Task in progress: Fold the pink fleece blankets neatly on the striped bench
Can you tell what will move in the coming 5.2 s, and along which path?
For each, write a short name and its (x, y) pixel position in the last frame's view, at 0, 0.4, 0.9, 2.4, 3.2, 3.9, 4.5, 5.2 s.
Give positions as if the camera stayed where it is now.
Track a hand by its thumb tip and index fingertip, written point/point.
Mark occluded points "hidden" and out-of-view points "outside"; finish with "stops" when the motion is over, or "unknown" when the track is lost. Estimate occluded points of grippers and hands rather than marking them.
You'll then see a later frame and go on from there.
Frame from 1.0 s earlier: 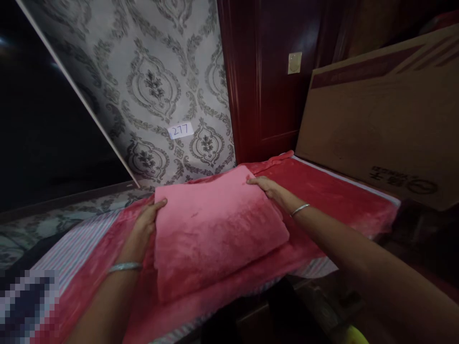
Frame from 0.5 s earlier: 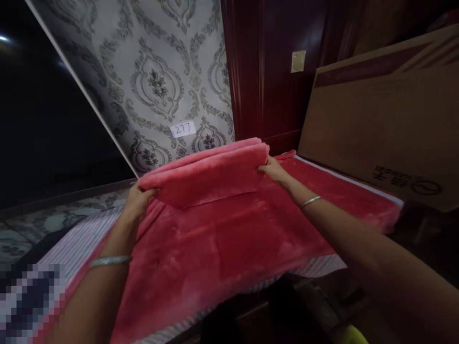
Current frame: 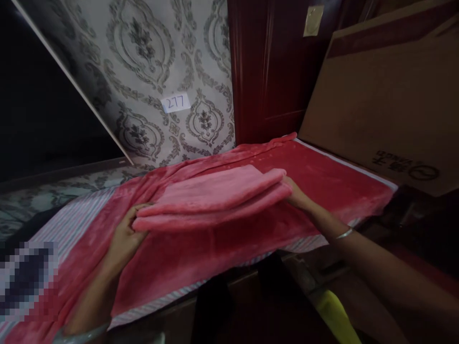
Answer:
small light pink fleece blanket: (212, 198) (218, 213) stops
left hand: (155, 221)/(152, 208) (153, 254)/(159, 242) (193, 238)/(192, 219) (219, 248)/(228, 228) stops

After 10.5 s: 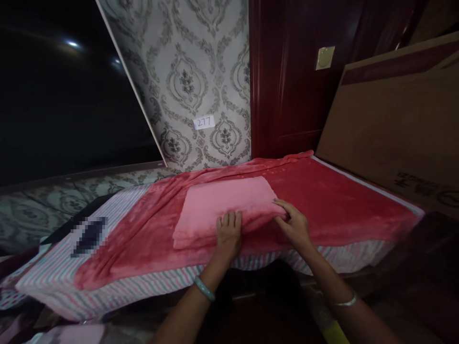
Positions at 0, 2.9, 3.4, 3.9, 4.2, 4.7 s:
small light pink fleece blanket: (228, 208) (245, 184) outside hidden hidden hidden
right hand: (276, 216)/(272, 204) (252, 191)/(246, 196) unknown

